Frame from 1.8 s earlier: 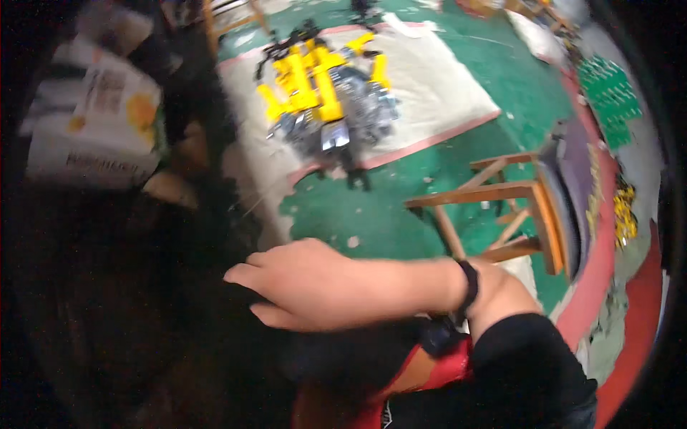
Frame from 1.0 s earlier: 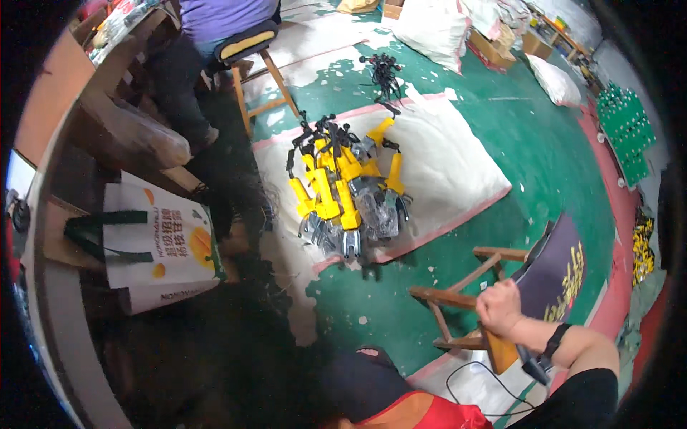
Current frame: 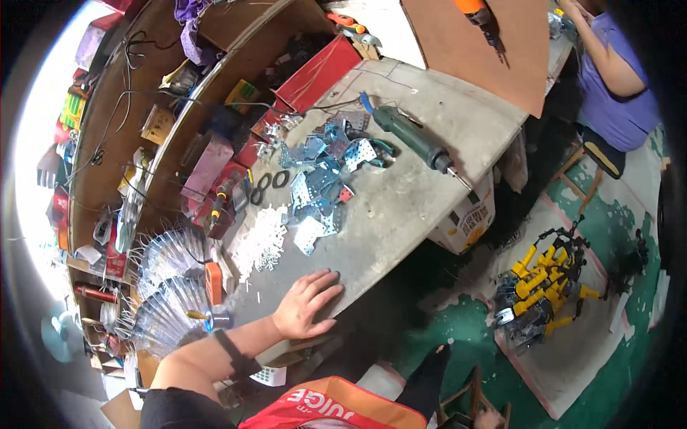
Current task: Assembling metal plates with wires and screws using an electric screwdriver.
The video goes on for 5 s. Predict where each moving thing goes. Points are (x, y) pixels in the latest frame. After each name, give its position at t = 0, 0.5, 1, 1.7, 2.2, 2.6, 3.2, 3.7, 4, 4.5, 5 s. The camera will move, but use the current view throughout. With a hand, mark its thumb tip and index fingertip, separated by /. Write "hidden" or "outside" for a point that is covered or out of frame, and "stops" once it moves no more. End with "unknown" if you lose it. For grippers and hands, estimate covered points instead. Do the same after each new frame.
wooden stool with purple cushion: (472, 408) (481, 389) hidden hidden hidden hidden hidden hidden hidden hidden (400, 371)
left hand: (327, 319)/(335, 288) (328, 308)/(336, 274) (310, 291)/(319, 264) (306, 289)/(317, 256) (290, 289)/(303, 264) (279, 298)/(284, 281) (214, 386)/(221, 391) outside outside outside/(161, 426) (155, 388)/(162, 387)
right hand: (477, 409)/(483, 408) (452, 409)/(457, 412) (413, 350)/(421, 355) (415, 319)/(423, 325) (413, 307)/(422, 312) (379, 291)/(390, 292) (309, 314)/(320, 314) (242, 408)/(249, 411) outside/(196, 428) (159, 418)/(158, 409) (159, 391)/(166, 385)

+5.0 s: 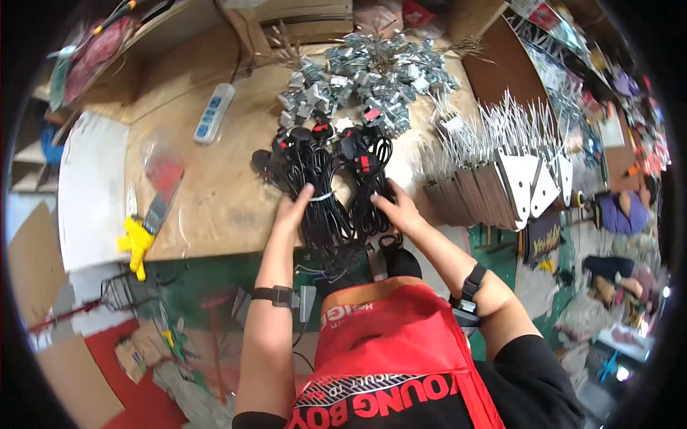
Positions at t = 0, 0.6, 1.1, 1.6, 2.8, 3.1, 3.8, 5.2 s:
bundle of black power cords: (333, 184) (324, 173) (329, 164) (464, 277) (596, 282) (607, 254) (608, 171) (608, 171)
left hand: (307, 185)/(302, 185) (324, 195)/(321, 180) (338, 272)/(331, 241) unknown
right hand: (375, 195)/(390, 181) (376, 166)/(386, 160) (355, 228)/(350, 208) (487, 353)/(485, 332) (613, 295)/(610, 281) (621, 261)/(616, 251) (615, 178)/(614, 177) (579, 259)/(575, 253)

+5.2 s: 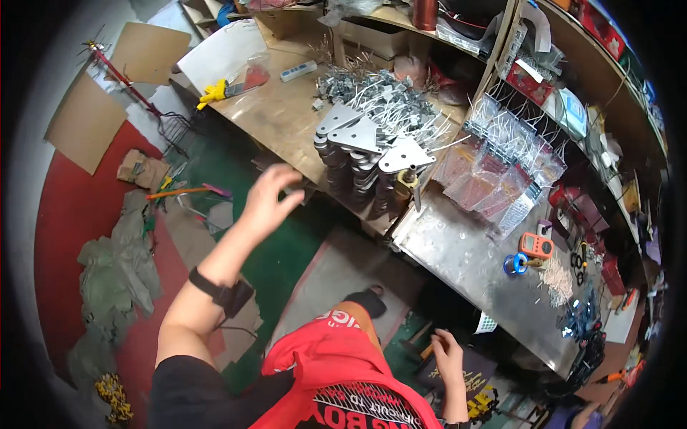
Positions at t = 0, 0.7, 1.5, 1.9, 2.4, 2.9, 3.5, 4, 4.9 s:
stack of triangular metal plates with white wires: (338, 134) (337, 119) (327, 108) (296, 100) (272, 108) (263, 111) (272, 137) (397, 267) (517, 260)
left hand: (301, 195)/(298, 175) (333, 99)/(336, 100) (326, 90)/(338, 105) (279, 81)/(305, 90) (255, 88)/(279, 95) (245, 91)/(273, 101) (253, 128)/(281, 134) (400, 268)/(416, 258) (527, 265)/(522, 256)
right hand: (434, 341)/(436, 332) (339, 123)/(349, 126) (312, 109)/(346, 118) (301, 101)/(323, 99) (278, 99)/(297, 97) (261, 104)/(293, 105) (261, 146)/(302, 145) (411, 296)/(410, 282) (523, 277)/(509, 276)

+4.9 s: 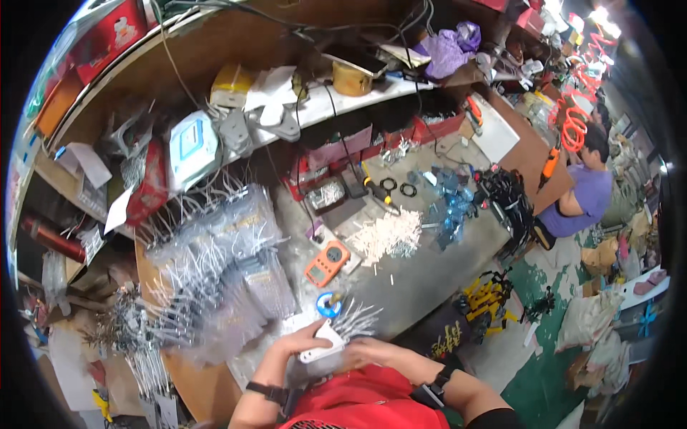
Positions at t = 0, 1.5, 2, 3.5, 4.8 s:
steel bowl: hidden hidden (437, 36) (475, 198) (481, 105)
left hand: (333, 347)/(329, 320) (413, 60)/(412, 43) (431, 59)/(434, 53) (442, 222)/(444, 220) (442, 227)/(441, 223)
right hand: (347, 348)/(339, 351) (418, 35)/(416, 31) (434, 30)/(433, 24) (472, 212)/(471, 202) (487, 108)/(479, 112)

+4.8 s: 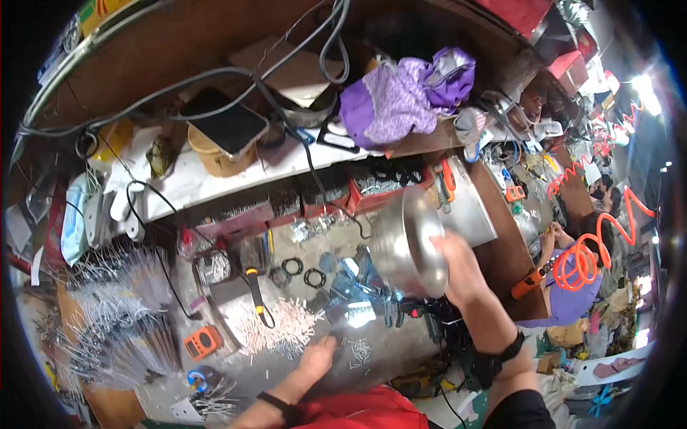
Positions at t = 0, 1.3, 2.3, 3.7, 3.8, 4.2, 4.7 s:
steel bowl: (408, 245) (368, 59) hidden hidden hidden hidden hidden
perforated metal bracket: hidden hidden hidden (330, 359) (308, 394) (303, 392) (307, 385)
left hand: (331, 349)/(332, 343) (278, 404)/(271, 400) outside (305, 394)/(303, 384) (306, 399)/(302, 387) (297, 398)/(301, 389) (301, 393)/(293, 376)
right hand: (433, 237)/(418, 234) (412, 261)/(404, 251) (337, 413)/(332, 411) (340, 358)/(341, 356) (316, 388)/(315, 389) (345, 386)/(346, 380) (363, 384)/(356, 383)

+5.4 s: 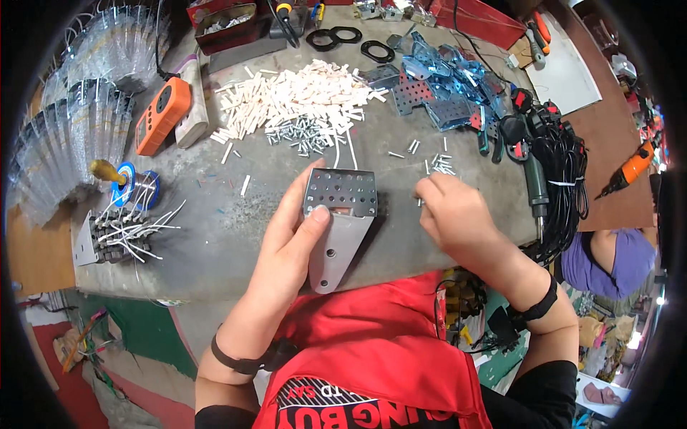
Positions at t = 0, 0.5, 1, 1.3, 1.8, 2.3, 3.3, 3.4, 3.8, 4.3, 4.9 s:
single triangular metal plate with two white wires: (336, 245) (330, 243) (323, 260) (335, 269) (416, 211) (419, 215) (376, 247) (375, 251) (376, 246) (377, 232) (381, 232)
perforated metal bracket: (340, 192) (330, 184) (313, 196) (333, 185) (406, 184) (409, 187) (358, 199) (357, 199) (362, 198) (354, 195) (365, 201)
small silver screw: (420, 201) (366, 200) (311, 210) hidden hidden hidden hidden hidden hidden hidden hidden
left hand: (328, 208)/(322, 165) (319, 201)/(323, 172) (313, 220)/(325, 195) (332, 232)/(338, 197) (364, 102)/(365, 92) (382, 37)/(387, 35) (330, 184)/(323, 173) (327, 188)/(321, 178) (335, 191)/(326, 181) (331, 189)/(333, 181) (334, 190)/(337, 188)
right hand: (433, 213)/(427, 198) (379, 207)/(378, 196) (331, 208)/(322, 193) (334, 225)/(325, 215) (395, 242)/(429, 170) (398, 243)/(436, 169) (369, 260)/(390, 199) (369, 263)/(391, 203) (369, 263)/(390, 202) (370, 258)/(391, 195) (377, 252)/(391, 189)

